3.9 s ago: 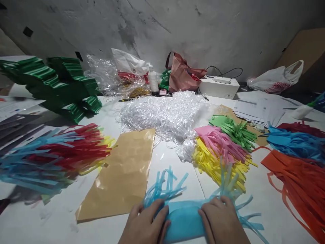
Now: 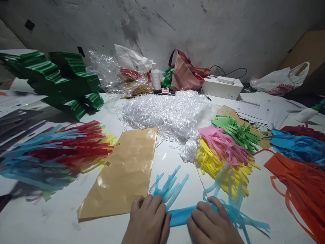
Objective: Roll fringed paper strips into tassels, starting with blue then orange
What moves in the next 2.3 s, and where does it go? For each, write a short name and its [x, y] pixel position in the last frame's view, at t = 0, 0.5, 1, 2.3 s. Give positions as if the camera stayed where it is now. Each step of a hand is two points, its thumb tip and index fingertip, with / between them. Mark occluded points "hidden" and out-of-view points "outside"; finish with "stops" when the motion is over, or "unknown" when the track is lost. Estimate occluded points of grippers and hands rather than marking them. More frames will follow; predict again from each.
light blue fringed paper strip: [182, 216] [182, 222] [186, 220] [188, 224]
left hand: [165, 210]/[165, 220] [171, 227]/[174, 233] [168, 217]/[171, 225] [172, 218]/[174, 225]
right hand: [199, 217]/[192, 221] [193, 220]/[194, 229] [208, 212]/[201, 217] [211, 222]/[203, 231]

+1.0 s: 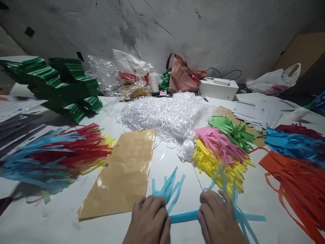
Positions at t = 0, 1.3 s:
right hand: [204, 209]/[198, 214] [207, 218]/[200, 227]

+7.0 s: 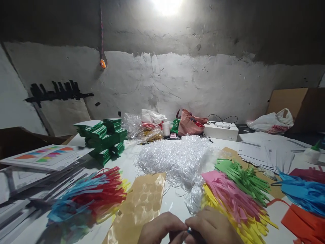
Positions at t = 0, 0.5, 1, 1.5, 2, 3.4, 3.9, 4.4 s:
light blue fringed paper strip: [189, 231] [189, 221] [190, 219] [188, 226] [190, 223] [195, 223] [196, 221] [185, 234]
right hand: [192, 237]/[188, 229] [206, 218]/[203, 213] [184, 233]/[177, 227] [183, 243]/[175, 241] [194, 231]/[189, 211] [205, 212]/[200, 213] [202, 201]/[206, 209] [183, 241]/outside

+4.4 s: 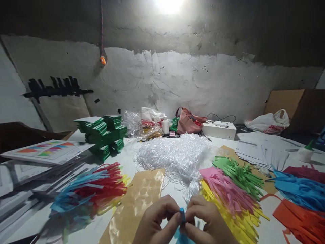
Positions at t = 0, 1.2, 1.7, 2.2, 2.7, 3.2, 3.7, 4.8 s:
light blue fringed paper strip: [182, 224] [123, 186] [82, 179] hidden hidden hidden hidden hidden

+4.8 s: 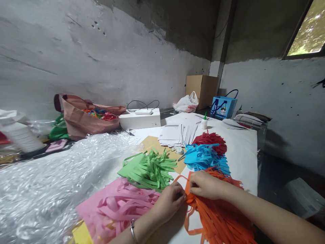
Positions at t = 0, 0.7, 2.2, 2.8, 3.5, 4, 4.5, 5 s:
orange fringed paper strip: [213, 207] [212, 207] [214, 205] [214, 199] [215, 200] [216, 201] [215, 203] [211, 207]
left hand: [185, 197]/[187, 202] [185, 195]/[185, 200] [188, 192]/[187, 192] [187, 195]/[188, 197] [187, 194]/[188, 194] [190, 190]/[194, 188] [189, 197]/[195, 200] [187, 189]/[187, 190]
right hand: [193, 190]/[194, 195] [188, 194]/[188, 193] [186, 184]/[189, 181] [189, 186]/[194, 183] [190, 184]/[195, 183] [190, 184]/[195, 183] [187, 180]/[192, 179] [191, 188]/[190, 188]

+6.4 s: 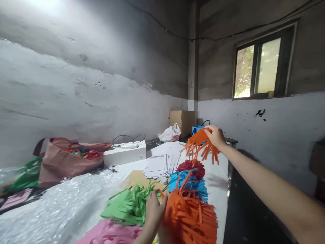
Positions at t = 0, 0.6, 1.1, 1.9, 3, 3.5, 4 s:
orange fringed paper strip: [202, 140] outside hidden hidden hidden hidden hidden
left hand: [166, 191]/[163, 189] outside/[176, 242] unknown
right hand: [201, 131]/[203, 130] [155, 243]/outside unknown

